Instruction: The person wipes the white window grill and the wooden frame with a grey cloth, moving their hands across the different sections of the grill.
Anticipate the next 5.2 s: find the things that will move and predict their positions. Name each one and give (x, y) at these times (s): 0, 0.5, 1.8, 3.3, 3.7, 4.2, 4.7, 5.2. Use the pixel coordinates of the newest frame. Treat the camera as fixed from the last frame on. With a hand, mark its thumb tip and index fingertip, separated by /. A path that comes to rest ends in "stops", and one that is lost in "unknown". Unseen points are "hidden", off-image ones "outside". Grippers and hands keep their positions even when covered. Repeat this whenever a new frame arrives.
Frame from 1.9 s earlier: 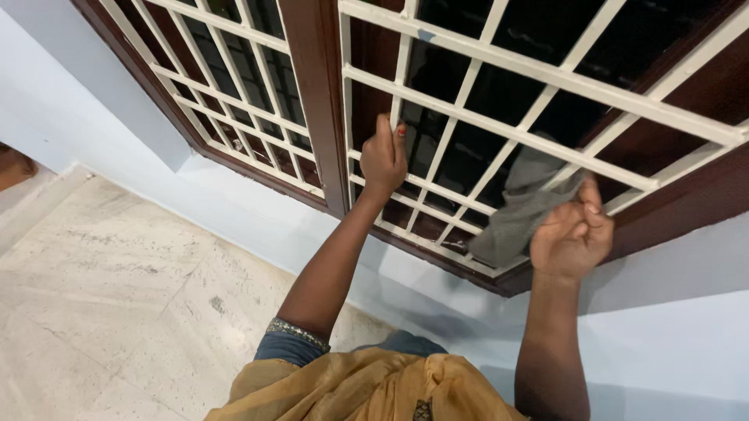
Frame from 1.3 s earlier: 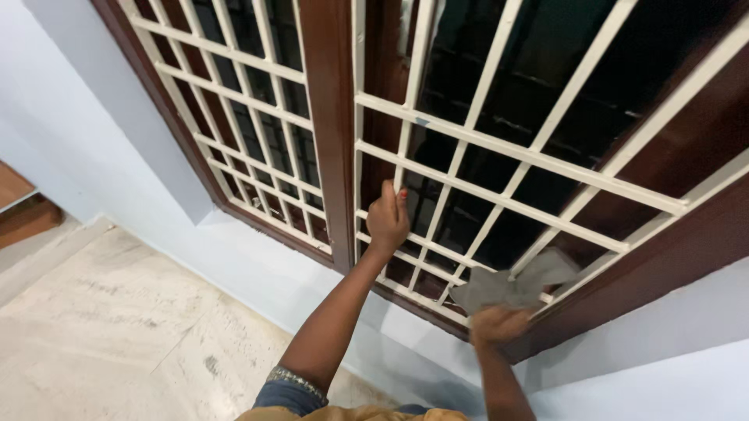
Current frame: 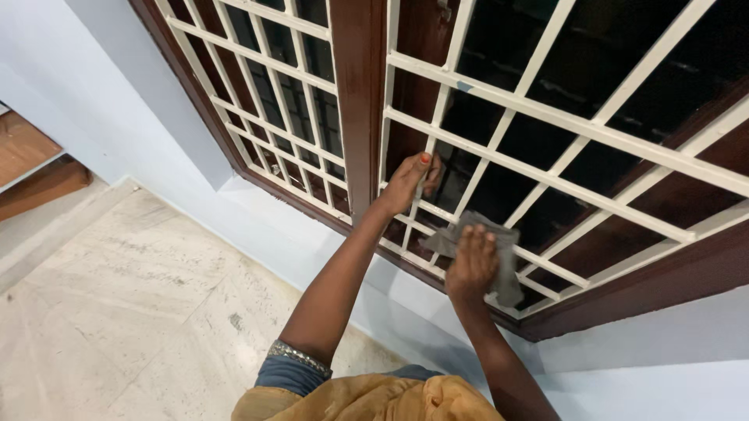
grey cloth: (482, 246) (430, 227) (417, 161) (419, 204) (529, 331) (458, 190) (439, 180) (442, 202)
left hand: (422, 153)/(430, 176) (441, 138)/(447, 151) (364, 151)/(374, 147) (419, 112)/(456, 136) (406, 106)/(453, 136) (411, 101)/(454, 130) (410, 100)/(450, 129) (418, 110)/(448, 120)
right hand: (467, 248)/(468, 226) (394, 209)/(394, 196) (431, 149)/(420, 135) (387, 225)/(414, 202) (463, 269)/(511, 274) (449, 189)/(511, 192) (457, 170)/(501, 165) (463, 169)/(461, 164)

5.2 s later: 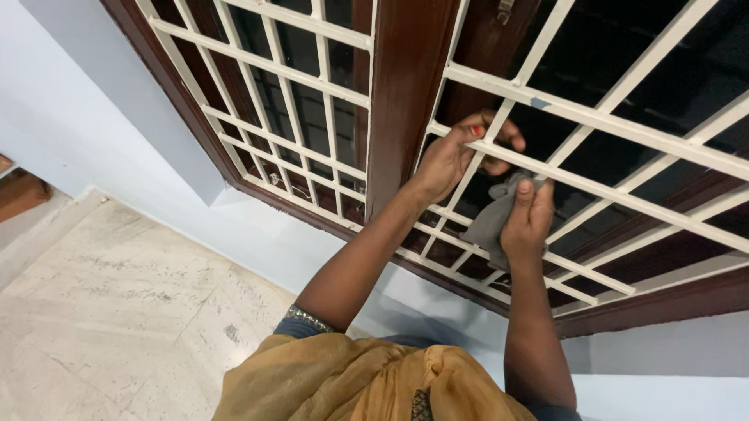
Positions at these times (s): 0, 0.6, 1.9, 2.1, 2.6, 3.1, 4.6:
grey cloth: (499, 216) (485, 231) (583, 232) (552, 216) (533, 233) (486, 126) (446, 121)
left hand: (478, 122)/(508, 131) (478, 118)/(517, 136) (482, 118)/(518, 140) (481, 119)/(518, 141) (476, 116)/(510, 143) (440, 136)/(472, 151) (425, 151)/(457, 130)
right hand: (524, 183)/(516, 176) (470, 243)/(479, 225) (624, 241)/(660, 243) (587, 208)/(624, 204) (542, 232)/(554, 236) (492, 172)/(491, 141) (441, 133)/(440, 116)

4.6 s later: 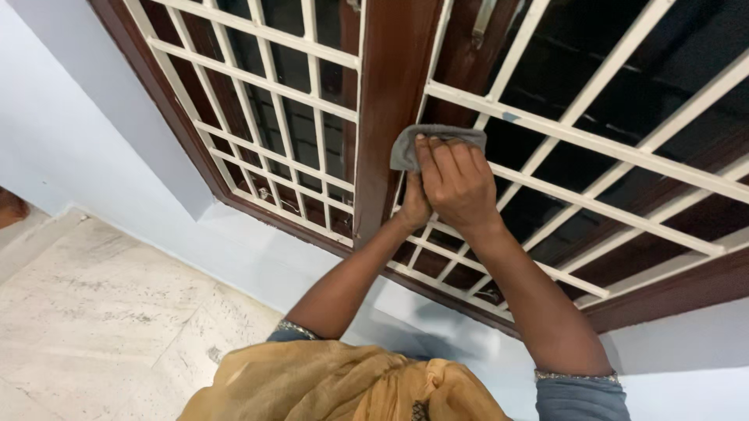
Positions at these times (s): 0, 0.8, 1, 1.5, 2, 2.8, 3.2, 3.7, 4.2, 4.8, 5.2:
grey cloth: (433, 140) (641, 244) (670, 250) (547, 189) (471, 167) (463, 155) (463, 149) (470, 136) (472, 155) (468, 145) (542, 273)
left hand: (415, 169)/(443, 150) (419, 168)/(465, 191) (417, 167)/(464, 186) (416, 167)/(457, 183) (423, 170)/(449, 155) (420, 168)/(454, 178) (417, 164)/(452, 188) (420, 167)/(464, 179) (420, 161)/(465, 180) (422, 161)/(451, 188) (419, 177)/(469, 189)
right hand: (428, 151)/(427, 136) (654, 235)/(654, 232) (691, 252)/(684, 250) (516, 192)/(513, 181) (437, 175)/(455, 140) (483, 148)/(495, 136) (501, 143)/(512, 138) (461, 149)/(450, 144) (477, 134)/(476, 121) (467, 157)/(464, 146) (523, 247)/(577, 247)

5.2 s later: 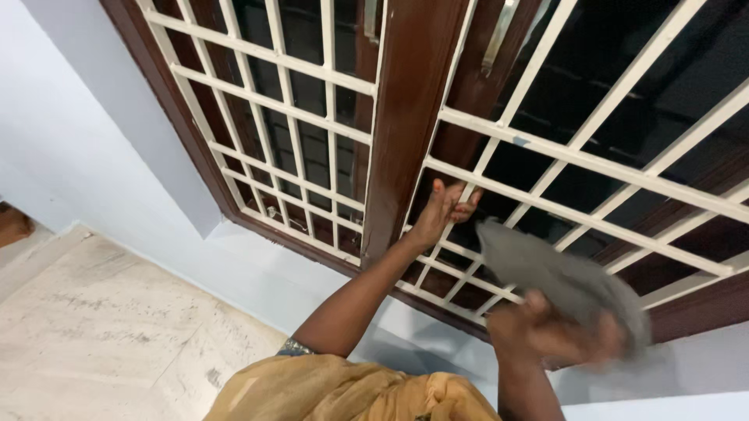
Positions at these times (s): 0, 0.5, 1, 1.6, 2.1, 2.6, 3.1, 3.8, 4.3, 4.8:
grey cloth: (559, 278) (555, 156) (543, 171) (480, 182) (544, 193) (587, 188) (533, 179) (521, 159) (510, 164) (528, 202)
left hand: (433, 183)/(481, 195) (437, 172)/(478, 194) (438, 172)/(479, 192) (438, 179)/(465, 181) (426, 167)/(466, 187) (431, 168)/(470, 189) (437, 167)/(471, 189) (441, 178)/(473, 189) (446, 184)/(466, 176) (431, 175)/(475, 174)
right hand: (541, 252)/(595, 253) (566, 157)/(591, 135) (548, 164)/(578, 139) (444, 175)/(443, 140) (494, 190)/(515, 163) (543, 181)/(528, 163) (544, 159)/(535, 162) (475, 173)/(462, 142) (452, 167)/(453, 138) (477, 204)/(481, 174)

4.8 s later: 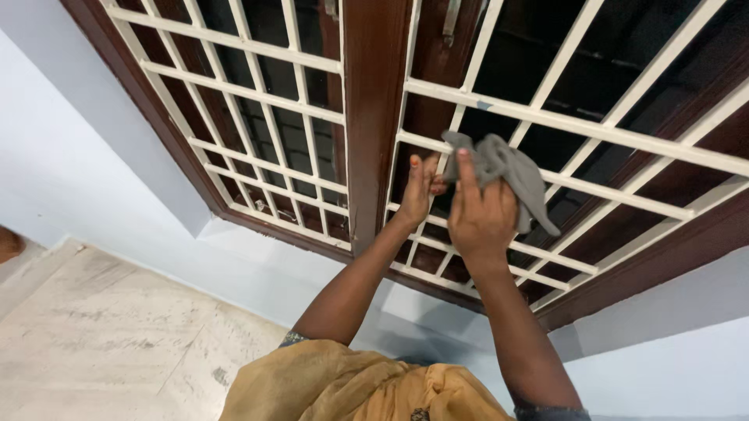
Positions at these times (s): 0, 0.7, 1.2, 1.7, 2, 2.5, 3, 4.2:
grey cloth: (503, 173) (528, 195) (559, 177) (545, 166) (559, 179) (491, 165) (513, 171) (611, 188)
left hand: (411, 158)/(456, 154) (411, 157)/(452, 173) (417, 154)/(454, 170) (419, 155)/(450, 169) (429, 162)/(453, 170) (438, 178)/(454, 174) (416, 155)/(462, 170) (437, 166)/(457, 179)
right hand: (456, 181)/(457, 150) (504, 215)/(508, 190) (617, 180)/(630, 155) (576, 164)/(574, 149) (572, 180)/(580, 173) (477, 171)/(472, 145) (523, 187)/(508, 161) (663, 165)/(668, 180)

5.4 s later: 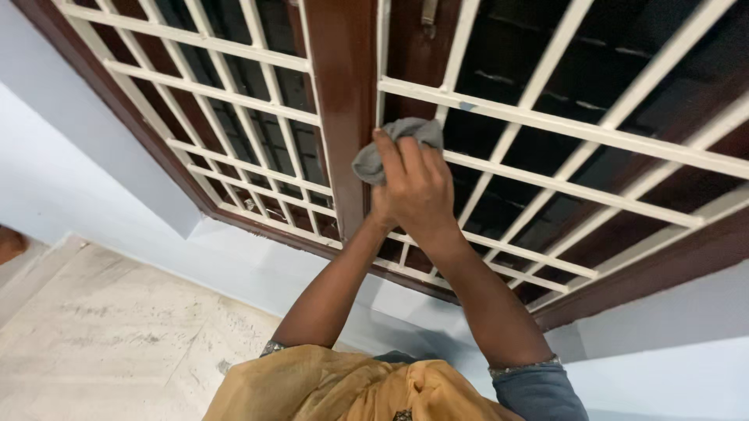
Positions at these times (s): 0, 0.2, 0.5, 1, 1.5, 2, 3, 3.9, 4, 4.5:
grey cloth: (398, 143) (437, 163) (578, 207) (672, 225) (627, 184) (583, 200) (539, 196) (488, 174) (493, 176) (449, 184)
left hand: (397, 168)/(417, 153) (381, 166)/(412, 154) (375, 160)/(427, 184) (381, 161)/(431, 182) (383, 159)/(431, 178) (392, 161)/(433, 180) (404, 160)/(429, 179) (404, 160)/(432, 171) (403, 159)/(432, 171) (389, 161)/(431, 155)
right hand: (395, 161)/(385, 134) (430, 171)/(420, 148) (594, 213)/(575, 191) (684, 232)/(680, 200) (661, 173)/(671, 147) (621, 203)/(627, 205) (507, 210)/(560, 177) (479, 163)/(502, 137) (478, 175)/(502, 145) (410, 161)/(399, 125)

